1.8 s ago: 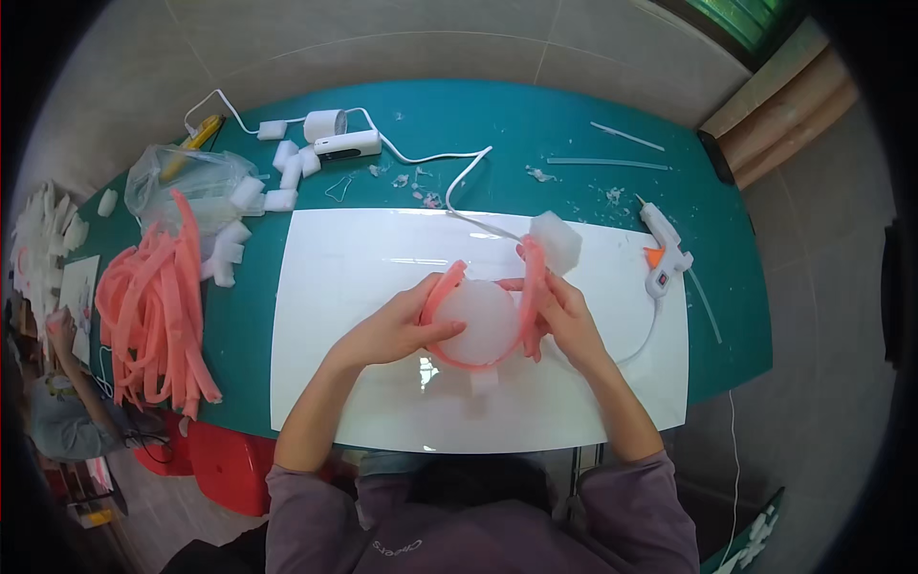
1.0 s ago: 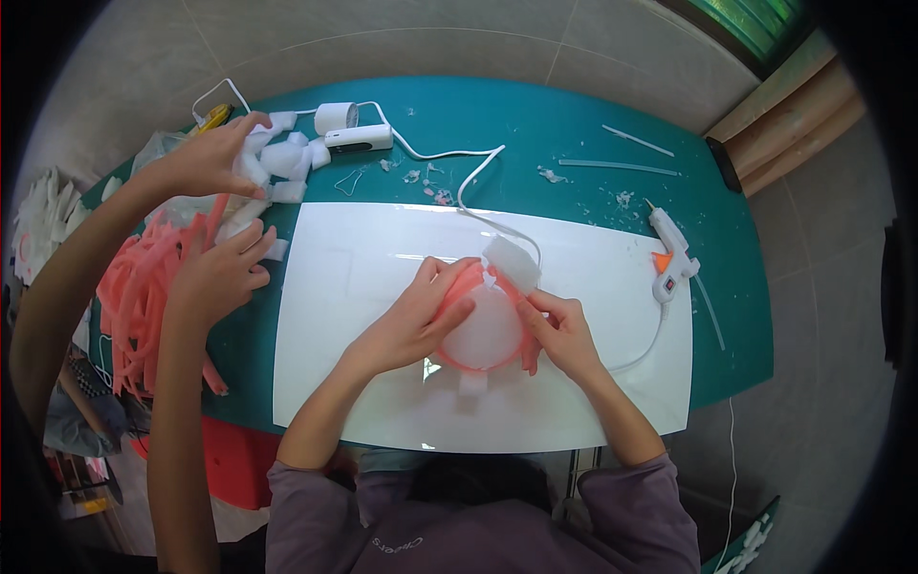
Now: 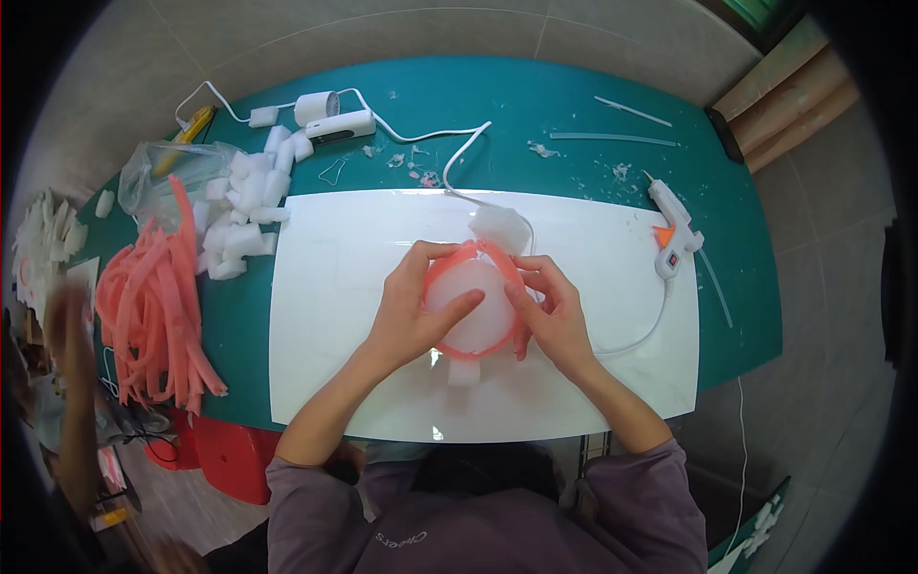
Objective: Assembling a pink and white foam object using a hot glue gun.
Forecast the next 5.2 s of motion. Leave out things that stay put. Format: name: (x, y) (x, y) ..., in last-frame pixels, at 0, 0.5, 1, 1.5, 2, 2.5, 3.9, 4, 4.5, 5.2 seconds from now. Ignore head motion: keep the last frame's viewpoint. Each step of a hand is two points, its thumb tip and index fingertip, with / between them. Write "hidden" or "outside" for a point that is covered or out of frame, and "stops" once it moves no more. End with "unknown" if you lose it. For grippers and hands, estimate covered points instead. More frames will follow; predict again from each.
white foam ball with pink foam strip: (472, 304) (472, 308) (465, 305) (474, 295) (458, 283) (466, 290) (481, 328) (480, 326) (465, 309) (390, 231)
white hot glue gun: (678, 225) (678, 225) (678, 225) (678, 225) (678, 225) (675, 218) (603, 294) (606, 295) (632, 269) (685, 239)
left hand: (470, 287)/(453, 250) (470, 297)/(455, 261) (457, 281)/(452, 257) (460, 276)/(451, 242) (436, 252)/(422, 229) (447, 262)/(434, 233) (468, 337)/(458, 291) (468, 336)/(454, 290) (450, 318)/(433, 271) (349, 220)/(339, 203)
right hand: (511, 286)/(507, 267) (518, 283)/(510, 269) (504, 290)/(498, 265) (512, 276)/(501, 257) (663, 252)/(662, 261) (663, 239)/(677, 252) (625, 345)/(600, 334) (626, 342)/(606, 337) (641, 319)/(615, 283) (707, 266)/(704, 275)

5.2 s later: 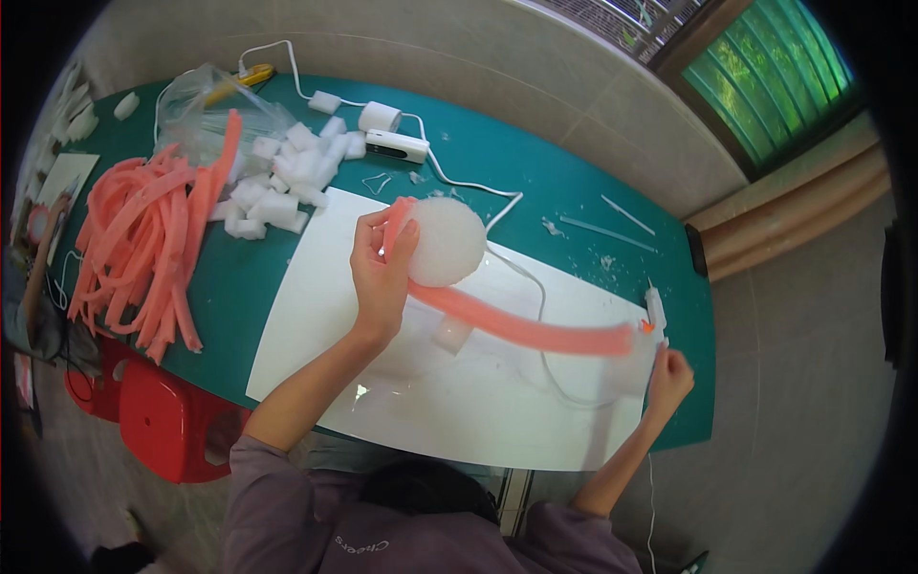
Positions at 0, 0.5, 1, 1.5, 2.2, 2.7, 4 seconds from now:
white foam ball with pink foam strip: (442, 250) (473, 271) (498, 295) (495, 315) (482, 336) stops
left hand: (414, 227)/(402, 209) (450, 248)/(438, 229) (481, 278)/(472, 250) (486, 298)/(484, 268) (477, 311)/(477, 290) (473, 311)/(477, 295) (470, 315)/(486, 280)
right hand: (665, 348)/(660, 355) (575, 320)/(603, 307) (558, 287)/(567, 257) (538, 314)/(537, 286) (516, 331)/(509, 309) (512, 330)/(506, 314) (510, 327)/(510, 295)

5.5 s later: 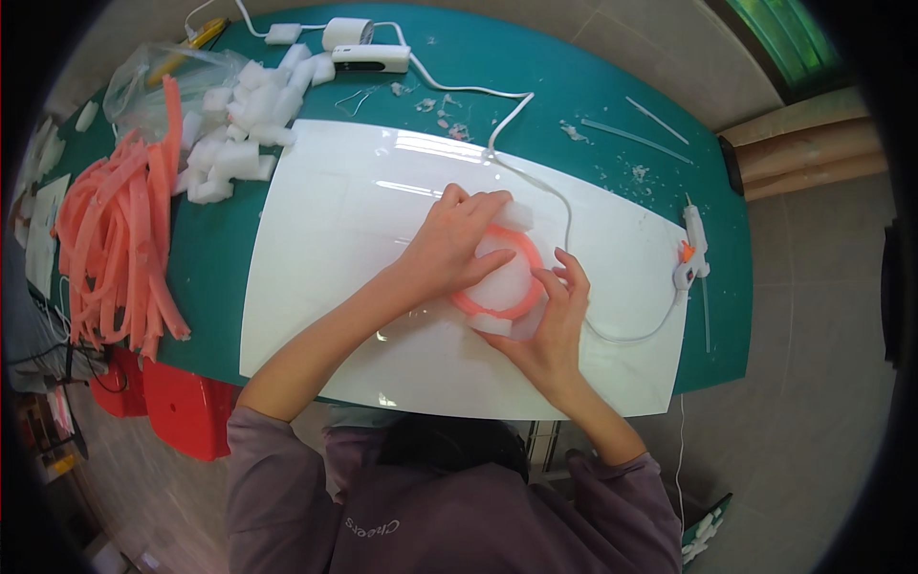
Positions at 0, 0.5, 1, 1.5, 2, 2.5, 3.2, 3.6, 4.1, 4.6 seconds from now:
white foam ball with pink foam strip: (496, 274) (498, 271) (489, 238) (492, 261) (488, 260) (483, 263) (482, 264) (484, 265) (497, 306) (512, 323)
left hand: (502, 257)/(508, 204) (501, 262)/(500, 196) (483, 219)/(469, 157) (486, 237)/(486, 183) (489, 237)/(472, 181) (481, 236)/(462, 182) (479, 238)/(466, 187) (479, 238)/(464, 185) (489, 277)/(488, 215) (508, 294)/(502, 230)
right hand: (490, 327)/(537, 268) (484, 327)/(543, 252) (492, 297)/(538, 209) (498, 312)/(537, 244) (491, 327)/(541, 245) (494, 330)/(526, 243) (492, 333)/(521, 254) (492, 332)/(524, 259) (498, 372)/(530, 335) (524, 385)/(554, 349)

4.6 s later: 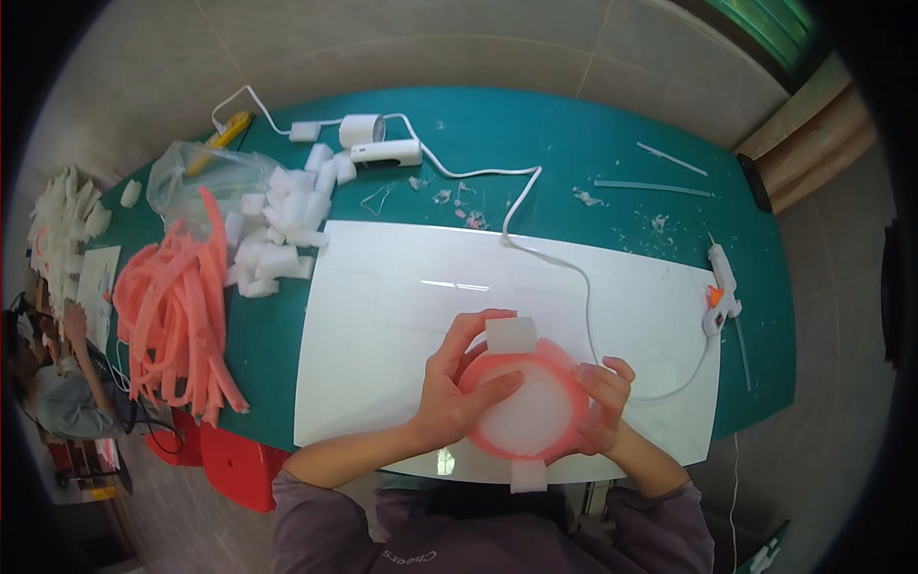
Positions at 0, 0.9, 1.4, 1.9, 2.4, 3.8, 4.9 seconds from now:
white foam ball with pink foam strip: (525, 405) (529, 444) (538, 441) (521, 406) (514, 415) stops
left hand: (518, 380)/(511, 321) (501, 446)/(506, 396) (516, 441)/(524, 393) (509, 398)/(507, 340) (504, 411)/(497, 353) (494, 417)/(495, 364) (505, 406)/(497, 343)
right hand: (542, 456)/(565, 425) (582, 497)/(589, 503) (588, 491)/(594, 495) (555, 454)/(574, 455) (529, 461)/(550, 465) (544, 469)/(555, 472) (536, 466)/(556, 459)

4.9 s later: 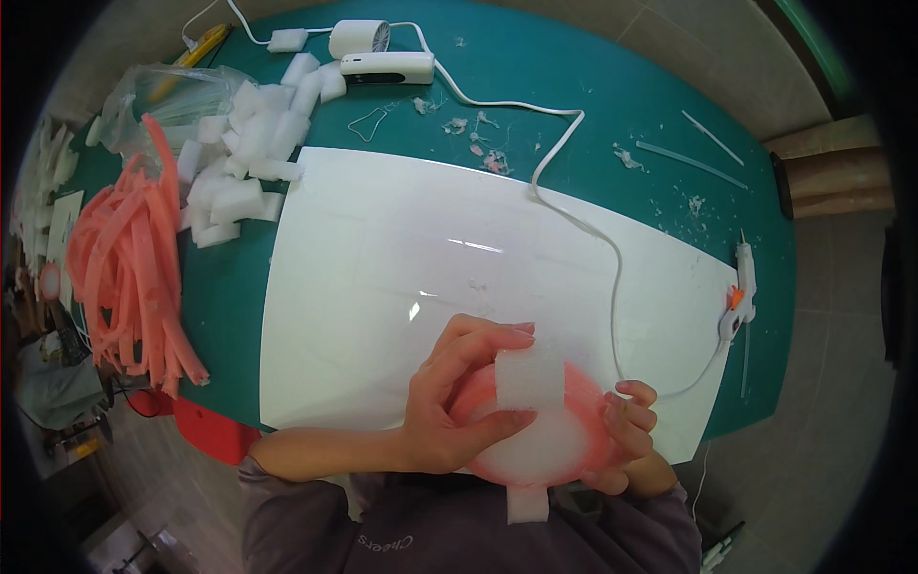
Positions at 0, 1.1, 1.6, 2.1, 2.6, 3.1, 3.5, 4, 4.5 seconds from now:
white foam ball with pink foam strip: (529, 423) (528, 424) (526, 425) (527, 427) (525, 422) (517, 387) (509, 377) stops
left hand: (521, 416)/(524, 341) (519, 418)/(524, 346) (518, 421)/(519, 350) (520, 422)/(519, 351) (518, 417)/(521, 348) (507, 361)/(490, 293) (500, 338)/(476, 276) stops
right hand: (543, 477)/(572, 482) (540, 474)/(569, 482) (542, 472)/(565, 484) (543, 471)/(565, 484) (539, 476)/(565, 480) (528, 457)/(579, 400) (521, 449)/(582, 369) (523, 436)/(575, 364) (527, 429)/(572, 373)

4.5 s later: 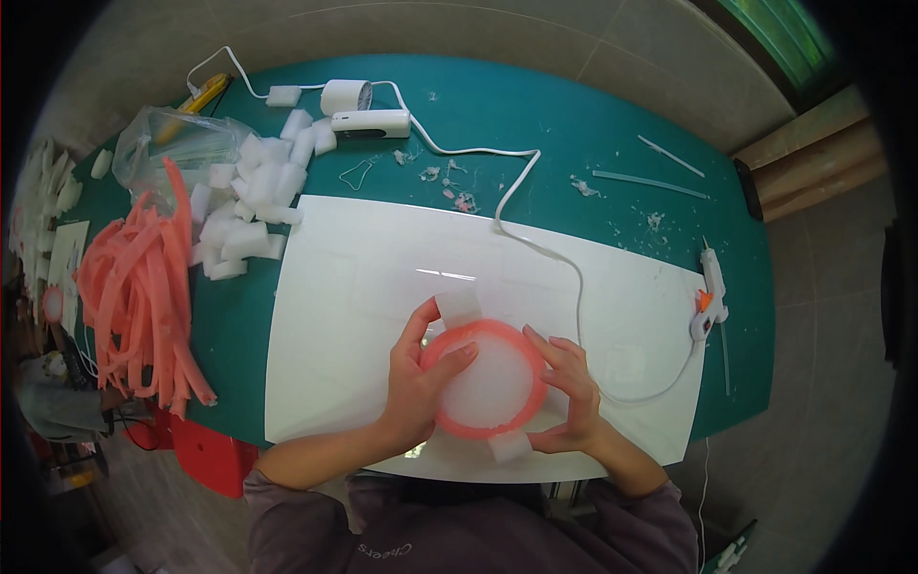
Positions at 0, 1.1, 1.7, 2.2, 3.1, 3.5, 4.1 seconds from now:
left hand: (471, 346)/(450, 299) (473, 350)/(455, 302) (473, 352)/(455, 305) (485, 356)/(460, 303) stops
right hand: (508, 433)/(538, 374) (505, 438)/(536, 383) (509, 435)/(532, 391) (510, 434)/(535, 391) (506, 431)/(530, 398) (507, 433)/(531, 404) (504, 441)/(534, 405)

